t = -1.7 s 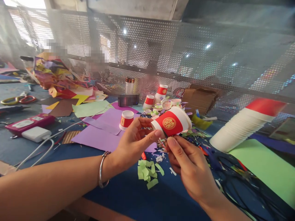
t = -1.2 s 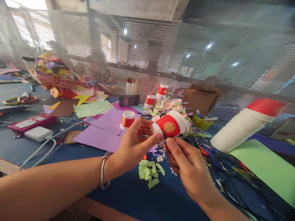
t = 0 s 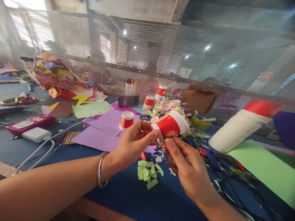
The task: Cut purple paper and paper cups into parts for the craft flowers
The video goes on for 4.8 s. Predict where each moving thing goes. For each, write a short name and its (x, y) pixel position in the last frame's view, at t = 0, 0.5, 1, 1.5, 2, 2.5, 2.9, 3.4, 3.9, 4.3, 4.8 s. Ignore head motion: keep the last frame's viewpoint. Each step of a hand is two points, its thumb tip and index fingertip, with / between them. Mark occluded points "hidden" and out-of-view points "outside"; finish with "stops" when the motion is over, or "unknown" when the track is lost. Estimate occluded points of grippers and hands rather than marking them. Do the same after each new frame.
small metal scissors: (163, 143) (163, 144) (164, 142) (163, 144) (165, 143) (163, 142) (163, 142) (163, 142) (172, 139) (187, 133) (188, 131)
left hand: (161, 131)/(154, 131) (164, 140)/(154, 133) (163, 136)/(154, 124) (165, 142)/(154, 134) (165, 141)/(156, 126) (164, 140)/(154, 134) (166, 140)/(154, 135) (165, 141)/(154, 135) (162, 140)/(157, 131) (158, 136)/(160, 131) (158, 137)/(160, 133)
right hand: (166, 140)/(168, 156) (165, 142)/(167, 157) (168, 142)/(170, 158) (166, 144)/(169, 160) (168, 142)/(171, 159) (165, 142)/(167, 157) (164, 142)/(169, 158) (164, 141)/(170, 157) (173, 135)/(174, 148) (178, 130)/(180, 131) unknown

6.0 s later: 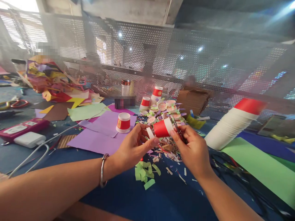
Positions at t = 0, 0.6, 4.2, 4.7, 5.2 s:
red and white paper cup: (163, 128) (162, 131) (254, 101) (242, 109) (244, 106)
round white paper cup base: (150, 134) (153, 137) (156, 137) stops
small metal scissors: (178, 130) (174, 132) (294, 94) (262, 99) (201, 115)
left hand: (159, 139)/(153, 132) (163, 144)/(154, 134) (164, 144)/(157, 133) (164, 144)/(158, 133) (167, 148)/(158, 132)
right hand: (172, 131)/(173, 134) (168, 133)/(170, 135) (264, 94)/(284, 96) (241, 105)/(258, 104) (196, 115)/(196, 118)

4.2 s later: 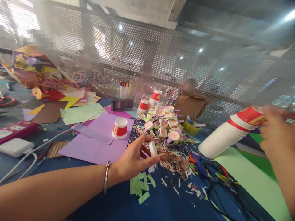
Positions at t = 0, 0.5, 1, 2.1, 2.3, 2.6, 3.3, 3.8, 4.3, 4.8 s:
red and white paper cup: (249, 118) (237, 123) (242, 123) stops
round white paper cup base: (153, 149) (153, 149) (155, 150) (158, 157) (159, 158) (160, 156) (161, 154) (161, 154) (162, 157) (162, 160)
small metal scissors: (287, 115) (256, 115) (199, 129) (165, 152) (166, 152) (167, 151) (168, 153) (168, 152) (169, 153) (171, 156)
left hand: (161, 159)/(154, 144) (160, 160)/(154, 145) (164, 165)/(155, 144) (166, 174)/(156, 151) (166, 174)/(156, 152) (168, 173)/(157, 150) (167, 166)/(157, 151) (166, 162)/(160, 152) (166, 164)/(161, 154) (164, 169)/(161, 157)
right hand: (259, 111)/(277, 115) (236, 118)/(251, 120) (194, 130)/(193, 131) (166, 156)/(164, 163) (167, 157)/(166, 164) (169, 156)/(168, 165) (169, 157)/(170, 167) (170, 158)/(169, 166) (170, 158)/(170, 166) (170, 161)/(170, 167)

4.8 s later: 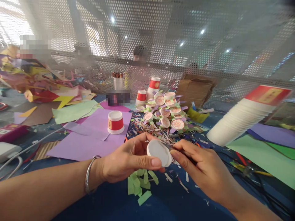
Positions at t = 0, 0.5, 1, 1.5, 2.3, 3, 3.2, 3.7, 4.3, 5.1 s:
red and white paper cup: (116, 122) (116, 122) (116, 122) (116, 122) (116, 122) (116, 122) (116, 122) (116, 122) (116, 122) (155, 134)
round white paper cup base: (159, 153) (159, 159) (161, 163) (163, 164) (164, 158) (167, 207) (157, 170) stops
left hand: (162, 164)/(159, 149) (161, 171)/(158, 153) (161, 174)/(160, 154) (164, 178)/(163, 157) (161, 168)/(169, 146) (167, 186)/(166, 169) (162, 187)/(163, 185) (154, 151)/(155, 153) (124, 117)/(118, 102) (156, 150)/(149, 128)
right hand: (171, 153)/(173, 160) (171, 155)/(174, 164) (172, 156)/(181, 167) (174, 152)/(179, 163) (169, 152)/(169, 154) (167, 149)/(170, 150) (166, 151)/(168, 152) (168, 148)/(171, 149) (165, 149)/(168, 151) (168, 147)/(168, 146)

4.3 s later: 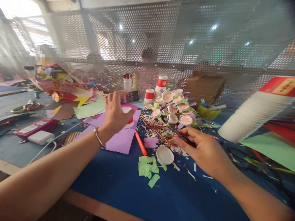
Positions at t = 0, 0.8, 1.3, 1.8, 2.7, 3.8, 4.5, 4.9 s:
red and white paper cup: (128, 118) (163, 127) (169, 134) (164, 121) (168, 118) (172, 122) (163, 115) (167, 117)
small metal scissors: (181, 136) (182, 130) (190, 130) (179, 131) (171, 136) (171, 140) (167, 138) (168, 139)
left hand: (135, 112)/(130, 98) (164, 137)/(157, 120) (164, 137)/(166, 136) (163, 135)/(160, 123) (164, 130)/(161, 114) (171, 140)/(158, 123) (165, 133)/(152, 118) (162, 134)/(158, 115)
right hand: (173, 138)/(176, 141) (176, 134)/(176, 135) (180, 132)/(181, 134) (180, 135)/(177, 134) (172, 141)/(169, 141) (173, 142)/(169, 147) (170, 140)/(169, 147) (171, 142)/(169, 149)

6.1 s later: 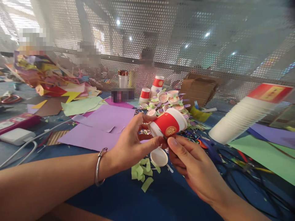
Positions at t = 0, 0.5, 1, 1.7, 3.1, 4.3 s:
left hand: (166, 140)/(157, 124) (165, 137)/(153, 125) (166, 137)/(155, 127) (163, 139)/(159, 124) (160, 129)/(153, 125) (163, 138)/(155, 126)

